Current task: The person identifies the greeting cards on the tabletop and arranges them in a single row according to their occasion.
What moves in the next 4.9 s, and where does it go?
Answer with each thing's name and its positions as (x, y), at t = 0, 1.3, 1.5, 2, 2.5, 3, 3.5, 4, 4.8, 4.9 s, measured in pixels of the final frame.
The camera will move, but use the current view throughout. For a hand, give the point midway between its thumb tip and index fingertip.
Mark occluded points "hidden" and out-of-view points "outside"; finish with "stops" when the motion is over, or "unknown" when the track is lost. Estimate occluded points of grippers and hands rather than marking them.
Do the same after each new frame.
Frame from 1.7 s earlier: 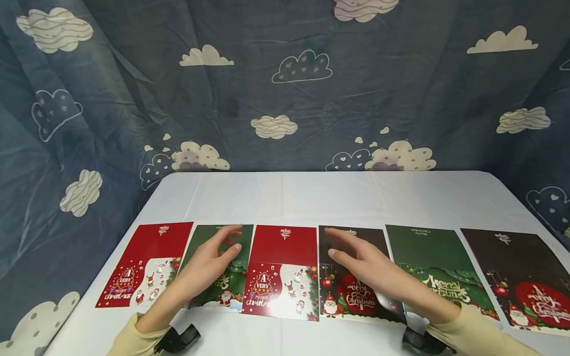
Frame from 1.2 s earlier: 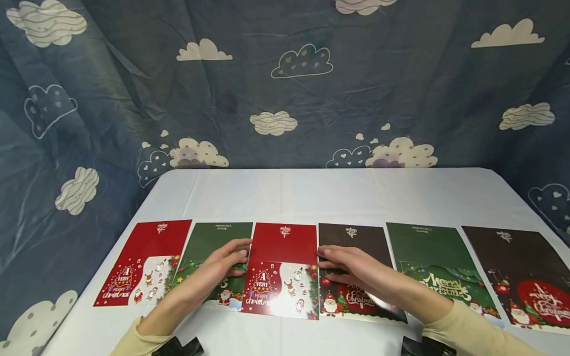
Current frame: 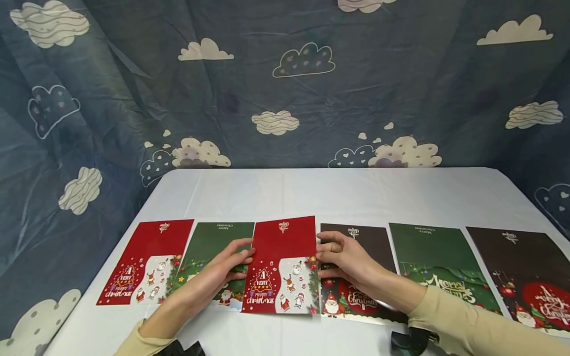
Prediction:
red Christmas card: (282, 262) (281, 248) (281, 246) (276, 234) (271, 225) (262, 221) (252, 217) (244, 210) (226, 203) (224, 202)
left hand: (260, 244) (250, 235) (244, 230) (243, 222) (237, 215) (231, 207) (222, 203) (213, 196) (196, 188) (194, 188)
right hand: (324, 244) (322, 237) (322, 230) (317, 221) (311, 212) (305, 207) (296, 202) (288, 196) (268, 185) (267, 184)

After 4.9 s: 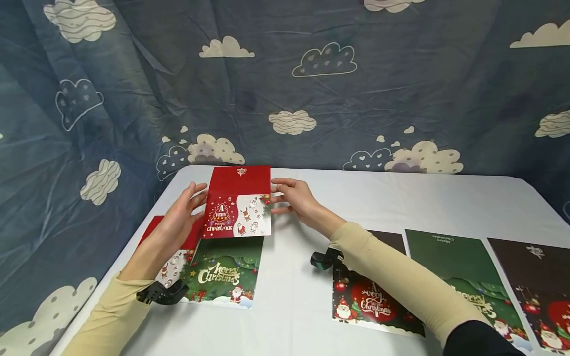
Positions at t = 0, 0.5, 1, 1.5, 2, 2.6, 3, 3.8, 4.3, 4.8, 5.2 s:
red Christmas card: (239, 200) (227, 196) (222, 192) (219, 191) (217, 194) (211, 195) stops
left hand: (211, 184) (200, 181) (198, 176) (199, 173) (198, 175) (191, 179) (191, 179) (180, 183) (170, 204) (152, 224) (147, 230)
right hand: (281, 184) (270, 180) (265, 177) (260, 178) (257, 185) (250, 189) (248, 187) (244, 193) (232, 206) (213, 229) (205, 248)

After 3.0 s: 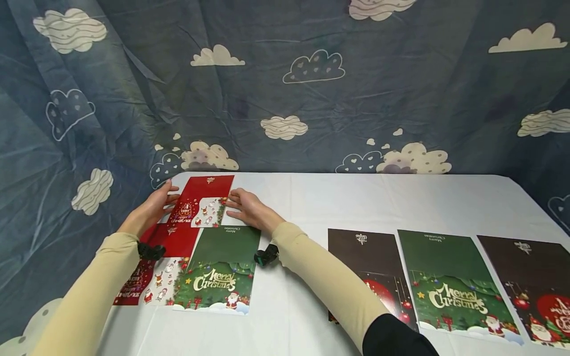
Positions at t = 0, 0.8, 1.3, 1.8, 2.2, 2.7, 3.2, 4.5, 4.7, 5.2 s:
red Christmas card: (159, 261) (159, 261) (159, 261) (159, 261) (159, 261) (159, 261) (155, 272) (161, 268) (159, 269) (161, 260)
left hand: (185, 185) (173, 189) (163, 211) (145, 231) (141, 238) (140, 241) (139, 248) (139, 248) (130, 243) (127, 238)
right hand: (241, 192) (238, 198) (226, 211) (207, 235) (199, 254) (197, 254) (197, 268) (194, 260) (196, 251) (202, 244)

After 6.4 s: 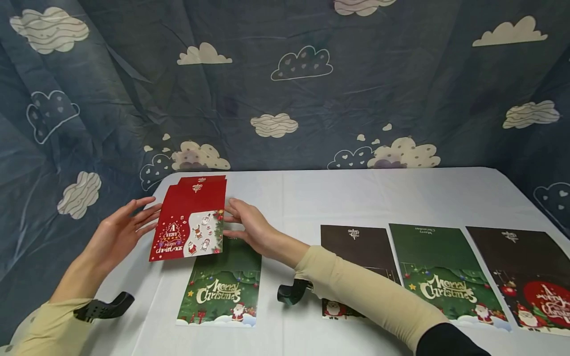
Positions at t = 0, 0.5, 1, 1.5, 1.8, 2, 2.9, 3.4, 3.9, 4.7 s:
red Christmas card: (190, 217) (208, 207) (225, 201) (233, 201) (236, 202) (238, 201) (242, 201) stops
left hand: (159, 201) (181, 188) (201, 180) (209, 178) (213, 181) (214, 179) (226, 179) (226, 180) (221, 184) (242, 206)
right hand: (237, 200) (254, 190) (267, 186) (273, 187) (276, 187) (278, 190) (279, 193) (279, 192) (288, 191) (321, 203)

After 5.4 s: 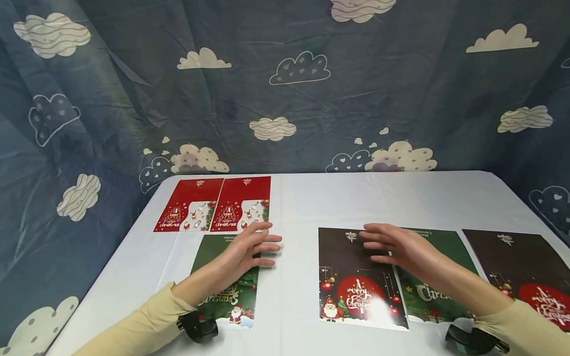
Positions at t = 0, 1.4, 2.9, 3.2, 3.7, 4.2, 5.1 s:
dark brown Christmas card: (360, 274) (359, 273) (334, 261) (327, 255) (314, 238) (304, 220) (299, 200)
left hand: (279, 227) (320, 261) (298, 246) (292, 239) (280, 223) (273, 207) (274, 188)
right hand: (376, 225) (401, 265) (381, 247) (374, 243) (359, 227) (347, 206) (338, 184)

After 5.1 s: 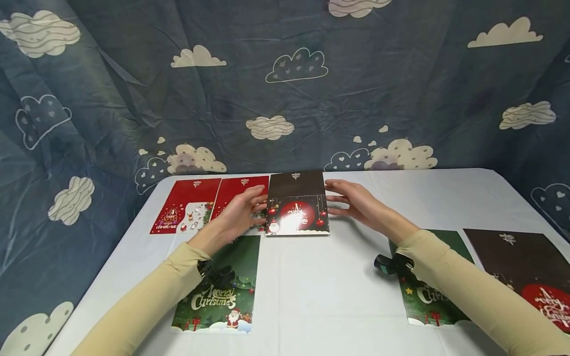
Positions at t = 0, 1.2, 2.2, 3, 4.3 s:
left hand: (271, 189) (270, 187) (275, 196) (311, 220) (417, 260)
right hand: (336, 184) (330, 188) (343, 193) (395, 206) (537, 245)

